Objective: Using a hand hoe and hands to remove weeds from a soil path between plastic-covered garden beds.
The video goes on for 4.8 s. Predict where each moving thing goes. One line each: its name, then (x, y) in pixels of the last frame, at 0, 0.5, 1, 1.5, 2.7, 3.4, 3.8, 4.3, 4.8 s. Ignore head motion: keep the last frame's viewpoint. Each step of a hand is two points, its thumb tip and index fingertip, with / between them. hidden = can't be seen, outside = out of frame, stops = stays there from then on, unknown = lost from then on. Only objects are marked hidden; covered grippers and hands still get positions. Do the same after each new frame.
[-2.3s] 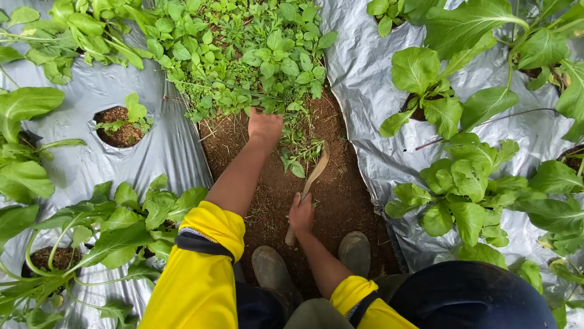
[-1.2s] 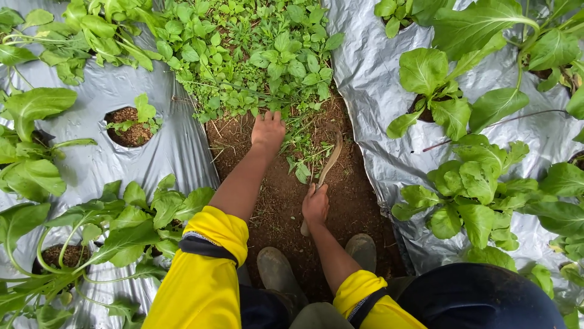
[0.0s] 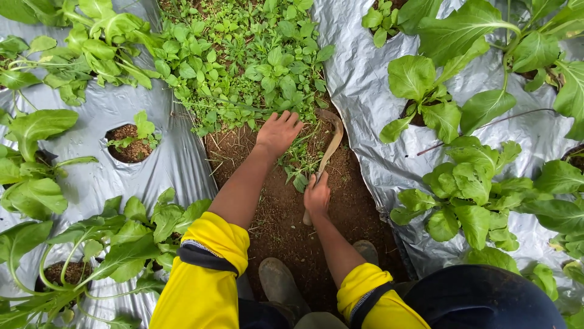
curved hand hoe with wooden handle: (328, 154) (328, 140) (326, 129) (320, 139) (331, 131) (329, 139) (334, 129) (321, 149) (321, 155)
bunch of pulled weeds and grass: (285, 119) (279, 109) (270, 121) (262, 123) (266, 121) (275, 134) (273, 138) stops
left hand: (284, 136)/(296, 126) (279, 132)/(292, 115) (276, 138)/(281, 123) (270, 136)/(277, 121) (272, 141)/(279, 114) (293, 134)/(294, 126) (291, 133)/(296, 128) stops
right hand: (314, 177)/(321, 173) (318, 168)/(330, 149) (317, 153)/(328, 135) (312, 166)/(322, 147) (323, 161)/(332, 137) (321, 170)/(331, 149) (322, 162)/(333, 140) (313, 177)/(323, 156) (313, 183)/(322, 161)

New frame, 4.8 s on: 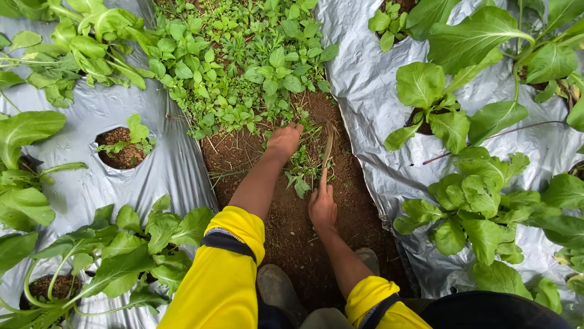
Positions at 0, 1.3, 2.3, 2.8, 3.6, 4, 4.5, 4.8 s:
curved hand hoe with wooden handle: (326, 163) (331, 151) (308, 174) (304, 186) (316, 146) (318, 149) (313, 156) (281, 198)
bunch of pulled weeds and grass: (273, 144) (271, 141) (263, 147) (256, 151) (239, 157) (232, 164) (229, 162) (227, 161)
left hand: (290, 141)/(298, 133) (288, 143)/(294, 136) (281, 146)/(290, 138) (273, 150)/(281, 141) (256, 155)/(261, 143) (250, 164)/(250, 158) (243, 167)/(241, 154) (240, 163)/(238, 151)
right hand: (316, 191)/(326, 168) (323, 172)/(326, 179) (299, 192)/(295, 197) (295, 204)/(294, 208) (305, 164)/(300, 172) (308, 165)/(303, 173) (300, 176)/(296, 185) (279, 213)/(278, 222)

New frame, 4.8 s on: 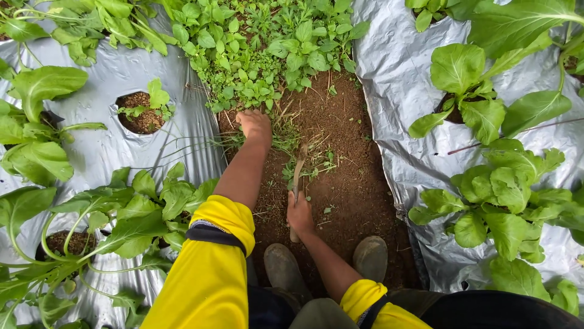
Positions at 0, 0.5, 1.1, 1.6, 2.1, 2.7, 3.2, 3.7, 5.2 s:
curved hand hoe with wooden handle: (297, 178) (309, 177) (317, 173) (320, 171) (323, 134) (324, 108) (325, 98) (325, 101) (308, 112)
bunch of pulled weeds and grass: (244, 137) (247, 138) (258, 138) stops
left hand: (258, 139)/(257, 127) (264, 138)/(266, 120) (267, 139)/(272, 124) (272, 133)/(276, 115) (245, 116)/(238, 100) (218, 148)/(212, 130) (213, 150)/(207, 127) stops
right hand: (293, 193)/(291, 202) (298, 194)/(292, 200) (306, 191)/(300, 200) (308, 193)/(310, 194) (311, 161)/(324, 146) (311, 134)/(325, 118) (317, 123)/(330, 108) (317, 133)/(328, 114) (304, 141)/(312, 135)

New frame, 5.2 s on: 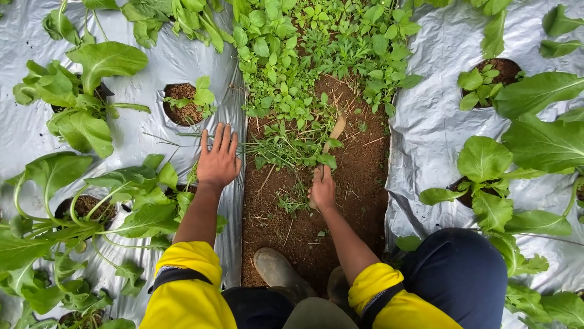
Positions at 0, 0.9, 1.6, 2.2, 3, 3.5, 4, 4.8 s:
curved hand hoe with wooden handle: (330, 143) (321, 131) (314, 126) (320, 114) (319, 135) (323, 146) (317, 152) (299, 135)
right hand: (319, 170)/(327, 165) (311, 159)/(322, 145) (300, 150)/(314, 134) (308, 137)/(322, 121) (308, 164)/(321, 146) (313, 169)/(326, 152) (308, 178)/(313, 175) (288, 167)/(301, 149)

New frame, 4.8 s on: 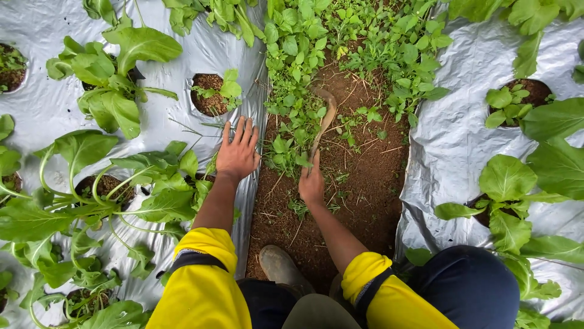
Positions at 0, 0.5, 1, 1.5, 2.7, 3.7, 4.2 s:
curved hand hoe with wooden handle: (319, 135) (317, 146) (319, 150) (315, 157) (308, 134) (301, 135) (301, 155)
right hand: (306, 167)/(320, 150) (306, 179)/(318, 163) (310, 181)/(322, 164) (306, 190)/(317, 173) (294, 164)/(306, 153) (291, 159)/(302, 149) (293, 184)/(304, 168)

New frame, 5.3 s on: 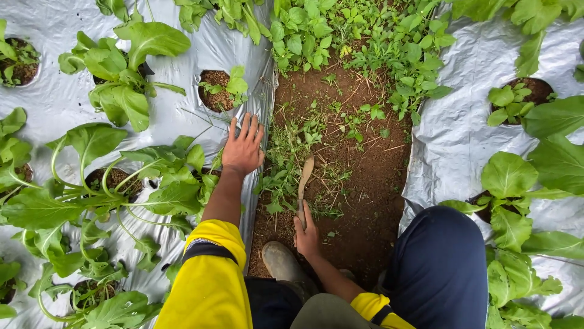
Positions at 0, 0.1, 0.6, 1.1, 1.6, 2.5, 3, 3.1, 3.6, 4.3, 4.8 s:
curved hand hoe with wooden handle: (302, 187) (313, 181) (304, 175) (317, 167) (352, 142) (347, 146) (340, 146) (352, 136) (342, 146) (323, 180) (366, 160)
right hand: (298, 218)/(305, 202) (305, 205)/(315, 190) (299, 208)/(309, 189) (305, 197)/(317, 180) (328, 165)/(347, 155) (324, 176)/(341, 163) (325, 170)/(325, 169) (336, 158)/(336, 159) (326, 169)/(327, 171) (313, 202)/(313, 207) (350, 177)/(350, 182)

